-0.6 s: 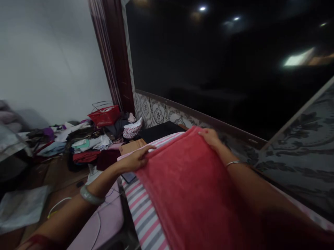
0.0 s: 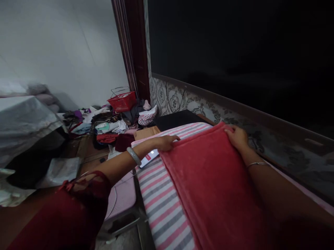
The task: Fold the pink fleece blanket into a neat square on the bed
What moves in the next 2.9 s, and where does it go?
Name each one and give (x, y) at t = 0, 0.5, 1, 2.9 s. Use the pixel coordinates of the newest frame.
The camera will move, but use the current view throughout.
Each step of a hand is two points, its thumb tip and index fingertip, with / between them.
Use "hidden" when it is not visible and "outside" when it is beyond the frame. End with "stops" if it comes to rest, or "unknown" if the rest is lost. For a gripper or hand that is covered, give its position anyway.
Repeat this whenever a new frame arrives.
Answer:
pink fleece blanket: (219, 194) (237, 221) (237, 221) hidden
smartphone: (149, 158) (152, 151) (152, 147) (159, 195)
left hand: (170, 149)/(179, 141) (156, 154)/(155, 136) (151, 154)/(149, 138) outside
right hand: (224, 132)/(225, 131) (225, 158)/(224, 148) (267, 226)/(260, 206) unknown

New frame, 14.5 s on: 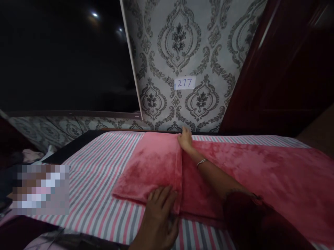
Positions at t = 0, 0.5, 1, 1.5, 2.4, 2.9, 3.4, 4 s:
left hand: (170, 211)/(176, 192) (156, 137)/(155, 133) (160, 140)/(155, 136) (154, 148)/(152, 142) (152, 171)/(151, 158) (148, 174)/(148, 159) (172, 154)/(172, 145) (182, 148)/(181, 142)
right hand: (178, 135)/(181, 127) (168, 136)/(171, 129) (168, 142)/(175, 138) (163, 153)/(171, 143) (153, 192)/(160, 168) (155, 202)/(161, 173) (165, 215)/(162, 187) (170, 220)/(163, 193)

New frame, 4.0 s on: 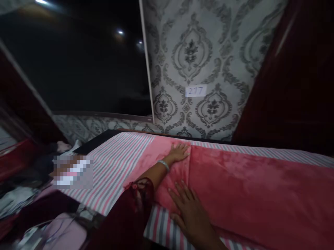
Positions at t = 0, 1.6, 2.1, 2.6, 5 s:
pink fleece blanket: (232, 191) (232, 191) (232, 191) (207, 169) (199, 179)
left hand: (189, 152)/(189, 146) (162, 163)/(160, 153) unknown
right hand: (171, 216)/(167, 191) (176, 171)/(178, 160) (231, 175)/(228, 163) outside (248, 211)/(236, 193)

